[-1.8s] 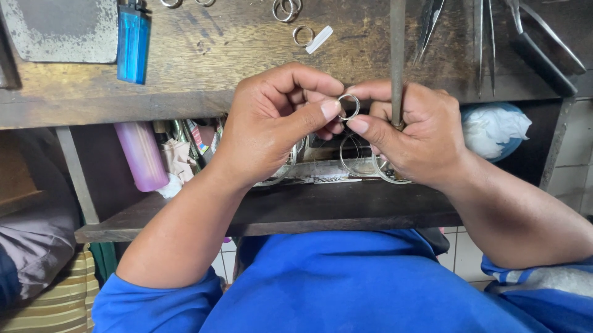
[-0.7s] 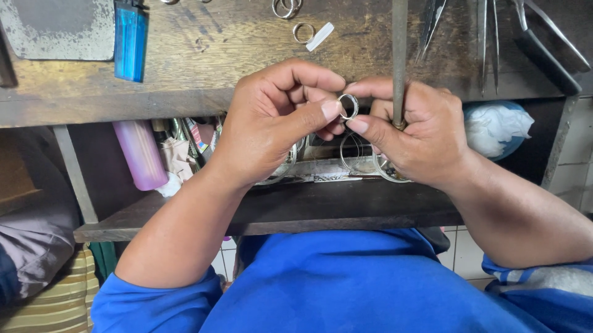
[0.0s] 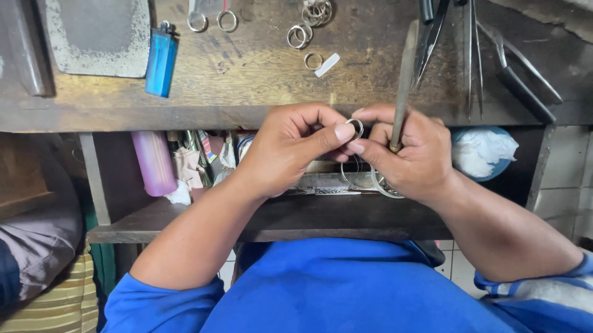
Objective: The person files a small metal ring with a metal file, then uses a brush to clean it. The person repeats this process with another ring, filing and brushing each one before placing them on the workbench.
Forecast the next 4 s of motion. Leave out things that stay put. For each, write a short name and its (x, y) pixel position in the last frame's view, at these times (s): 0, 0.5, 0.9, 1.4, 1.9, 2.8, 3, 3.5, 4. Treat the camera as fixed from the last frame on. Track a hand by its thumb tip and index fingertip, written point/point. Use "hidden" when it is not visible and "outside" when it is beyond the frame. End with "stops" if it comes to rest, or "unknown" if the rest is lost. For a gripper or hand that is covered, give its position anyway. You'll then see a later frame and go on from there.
small silver ring: (354, 130) (299, 137) (311, 147) (285, 129) stops
metal file with wooden handle: (401, 106) (343, 111) (314, 134) (333, 137) (337, 148) (309, 142) (311, 143) (299, 130) (299, 128)
left hand: (350, 131)/(353, 141) (295, 140)/(302, 142) (300, 151)/(313, 152) (277, 135)/(286, 135) (276, 133)/(283, 134) stops
right hand: (355, 137)/(360, 115) (341, 148)/(346, 105) (311, 154)/(316, 127) (358, 170)/(348, 132) (365, 174)/(352, 155) (341, 162)/(325, 141) (347, 162)/(328, 144) (338, 154)/(322, 136) (337, 152)/(322, 134)

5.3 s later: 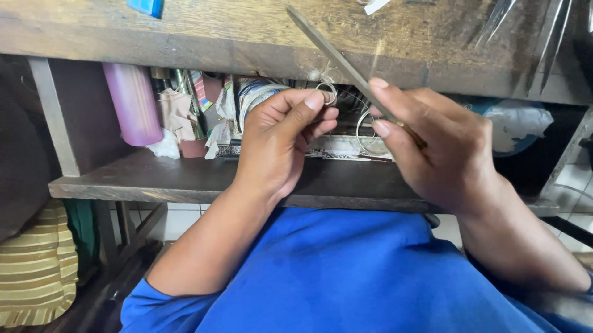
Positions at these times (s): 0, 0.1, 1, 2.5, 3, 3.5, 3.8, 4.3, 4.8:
small silver ring: (326, 93) (323, 90) (320, 82) (346, 128) (324, 89) (323, 83) (322, 78) (322, 82) (361, 136)
metal file with wooden handle: (352, 74) (363, 95) (350, 109) (318, 96) (380, 106) (342, 91) (357, 111) (354, 109) (341, 91)
left hand: (319, 100)/(324, 102) (314, 94)/(321, 97) (311, 85)/(320, 91) (346, 123)/(348, 132) (318, 93)/(323, 93) (314, 87)/(320, 91) (314, 86)/(319, 90) (315, 86)/(320, 89) (347, 132)/(351, 151)
right hand: (380, 120)/(378, 90) (394, 129)/(388, 103) (390, 130)/(374, 110) (370, 129)/(349, 99) (406, 137)/(394, 109) (381, 122)/(366, 97) (392, 136)/(379, 112) (390, 133)/(378, 109) (349, 142)/(363, 94)

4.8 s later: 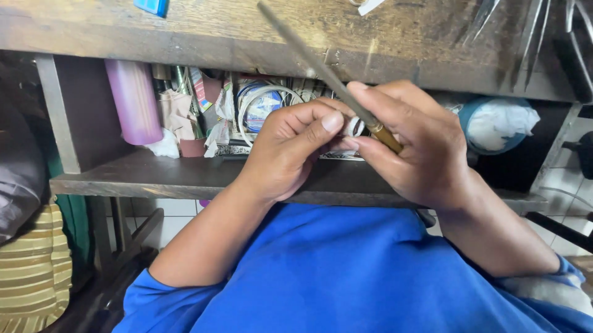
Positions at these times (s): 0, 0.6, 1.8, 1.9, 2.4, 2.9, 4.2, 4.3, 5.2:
small silver ring: (356, 127) (371, 164) (360, 117) (360, 113) (357, 106) (318, 83) (314, 81) (314, 75) (346, 92)
metal file with wooden handle: (337, 86) (382, 119) (379, 70) (379, 66) (377, 60) (366, 96) (352, 112) (331, 100) (331, 51)
left hand: (343, 122)/(347, 141) (367, 175)/(365, 171) (363, 122)/(367, 119) (364, 121)/(363, 125) (362, 111)/(360, 124) (314, 86)/(314, 92) (303, 78)/(302, 93) (300, 79)/(299, 100) (336, 106)/(332, 86)
right hand: (345, 135)/(357, 88) (379, 158)/(404, 131) (375, 109)/(383, 48) (376, 111)/(386, 49) (370, 107)/(381, 41) (398, 132)/(392, 99) (388, 135)/(372, 110) (374, 126)/(358, 104) (340, 102)/(352, 53)

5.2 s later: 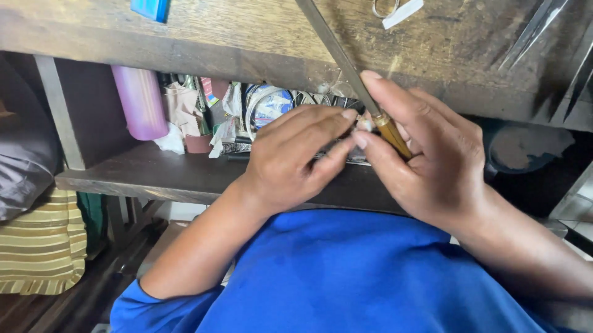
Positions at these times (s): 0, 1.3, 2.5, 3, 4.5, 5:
small silver ring: (362, 124) (330, 124) (332, 102) (326, 99) (334, 103) (334, 102)
metal file with wooden handle: (350, 74) (303, 81) (363, 125) (350, 116) (374, 130) (378, 138)
left hand: (350, 142)/(347, 118) (331, 129)/(331, 120) (324, 103)/(315, 126) (325, 102)/(315, 125) (309, 101)/(318, 118) (320, 97)/(316, 120)
right hand: (355, 128)/(373, 82) (351, 119)/(343, 93) (397, 155)/(386, 133) (387, 149)/(376, 125) (410, 158)/(396, 131) (413, 170)/(401, 138)

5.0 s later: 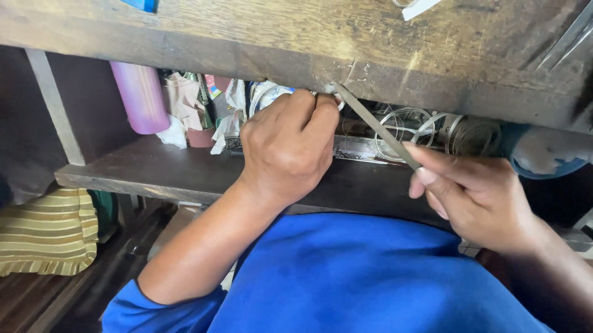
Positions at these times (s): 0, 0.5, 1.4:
small silver ring: (338, 101) (336, 103) (357, 132)
metal file with wooden handle: (387, 138) (394, 130) (337, 64)
left hand: (322, 95)/(318, 120) (323, 94)/(312, 132) (348, 149)/(350, 115)
right hand: (424, 174)/(414, 140) (429, 172)/(419, 138) (380, 111)/(373, 81)

